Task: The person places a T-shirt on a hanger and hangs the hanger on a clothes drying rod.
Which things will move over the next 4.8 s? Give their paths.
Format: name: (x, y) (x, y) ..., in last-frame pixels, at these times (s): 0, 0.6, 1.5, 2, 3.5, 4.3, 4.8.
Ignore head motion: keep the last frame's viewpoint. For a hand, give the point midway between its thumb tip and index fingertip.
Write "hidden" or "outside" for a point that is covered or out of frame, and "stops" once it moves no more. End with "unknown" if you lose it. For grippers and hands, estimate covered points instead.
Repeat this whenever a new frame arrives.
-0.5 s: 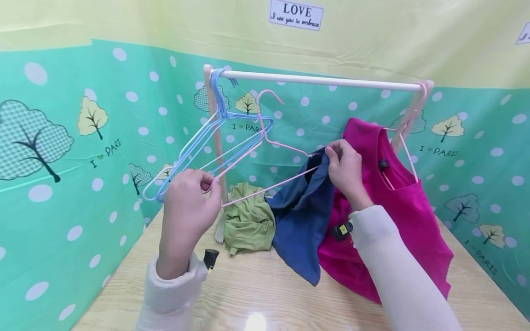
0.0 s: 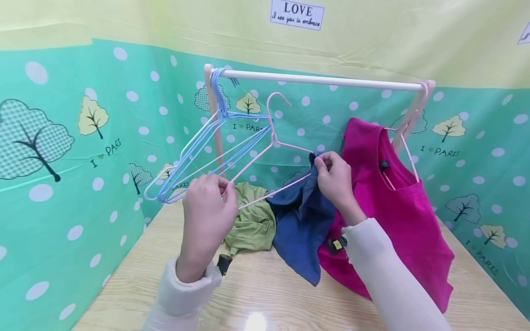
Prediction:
pink wire hanger: (273, 150) (279, 152) (282, 153) stops
right hand: (315, 160) (317, 152) (313, 168) (283, 197) (330, 171) (328, 146) (316, 158)

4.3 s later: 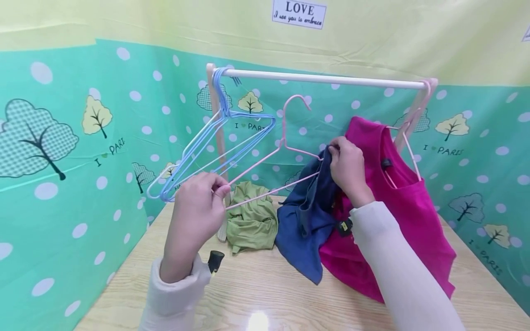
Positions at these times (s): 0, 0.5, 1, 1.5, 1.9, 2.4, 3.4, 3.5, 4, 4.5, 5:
pink wire hanger: (283, 153) (284, 155) (293, 154) (295, 153) (296, 154) (300, 153) (304, 153) (304, 153) (318, 147) (330, 147) (328, 150)
navy blue T-shirt: (306, 219) (307, 219) (306, 218) (306, 217) (305, 217) (306, 216) (310, 219) (311, 219) (312, 218) (300, 208) (291, 206)
left hand: (223, 191) (225, 191) (236, 191) (237, 190) (240, 189) (252, 178) (299, 199) (301, 200) (299, 211) (272, 197) (256, 176)
right hand: (330, 145) (317, 157) (303, 155) (304, 158) (291, 150) (296, 150) (300, 149) (301, 148) (315, 143) (329, 147) (330, 156)

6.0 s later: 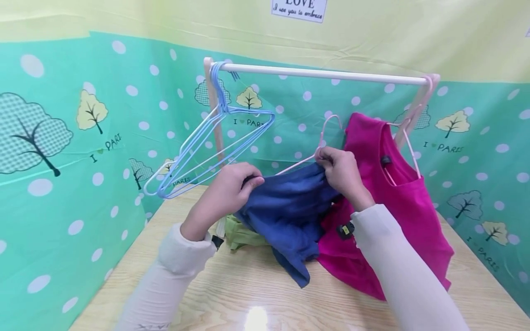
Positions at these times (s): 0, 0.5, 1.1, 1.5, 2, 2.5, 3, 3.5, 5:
pink wire hanger: (316, 155) (335, 143) (322, 159) (323, 157) (318, 160) (309, 160) (296, 151) (293, 151) (276, 147)
navy blue T-shirt: (290, 210) (282, 196) (266, 202) (266, 205) (268, 213) (269, 214) (274, 207) (273, 206) (263, 204)
left hand: (260, 182) (240, 169) (220, 154) (230, 167) (240, 173) (250, 174) (237, 168) (232, 168) (212, 167)
right hand: (316, 160) (333, 149) (322, 165) (323, 160) (318, 162) (307, 163) (336, 171) (332, 175) (335, 181)

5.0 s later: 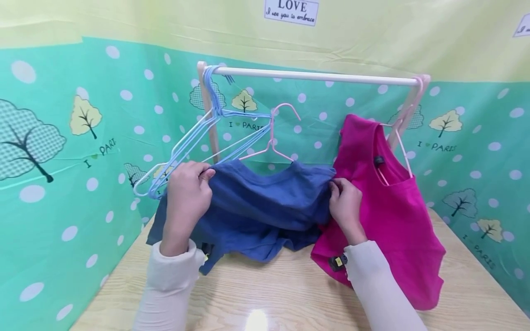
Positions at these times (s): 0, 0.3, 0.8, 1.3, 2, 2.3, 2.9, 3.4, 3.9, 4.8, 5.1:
pink wire hanger: (271, 149) (261, 137) (264, 136) (270, 138) (274, 143) (286, 146) (297, 143) (292, 149) (296, 153) stops
navy blue T-shirt: (258, 206) (261, 202) (260, 203) (261, 205) (263, 207) (267, 209) (267, 211) (270, 213) (273, 214) stops
left hand: (206, 169) (198, 167) (202, 168) (208, 169) (218, 171) (226, 173) (220, 182) (232, 180) (232, 184) (234, 186) (237, 187)
right hand: (331, 182) (340, 185) (332, 175) (316, 155) (307, 148) (289, 146) (299, 144) (294, 149) (297, 150) (280, 159) (280, 153)

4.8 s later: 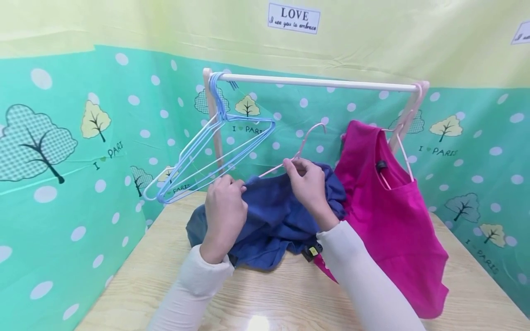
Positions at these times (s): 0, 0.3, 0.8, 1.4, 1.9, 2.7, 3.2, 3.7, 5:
pink wire hanger: (296, 159) (296, 156) (298, 145) (315, 126) (330, 118) (375, 111) (390, 111) (392, 123) (384, 131)
navy blue T-shirt: (273, 219) (274, 220) (275, 213) (292, 206) (300, 216) (350, 207) (361, 209) (366, 215) (363, 221)
left hand: (238, 188) (241, 190) (249, 189) (204, 168) (192, 164) (186, 165) (183, 164) (182, 165) (187, 168)
right hand: (283, 162) (282, 156) (284, 144) (302, 129) (318, 122) (366, 124) (389, 127) (391, 138) (350, 150)

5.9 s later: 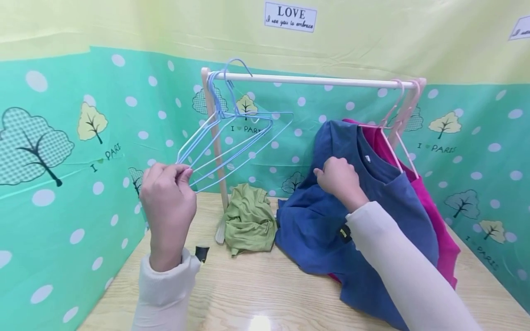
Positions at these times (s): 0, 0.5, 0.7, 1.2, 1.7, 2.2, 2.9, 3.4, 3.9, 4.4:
light blue wire hanger: (236, 138) (240, 153) (243, 164) (241, 172) (242, 174) (240, 166) (246, 171) (247, 170) (250, 169) (255, 171)
left hand: (183, 170) (184, 181) (183, 186) (184, 195) (184, 196) (181, 190) (186, 193) stops
right hand: (319, 176) (297, 190) (289, 194) (263, 200) (261, 207) (266, 199) (269, 205) (272, 202) (288, 184) (295, 186)

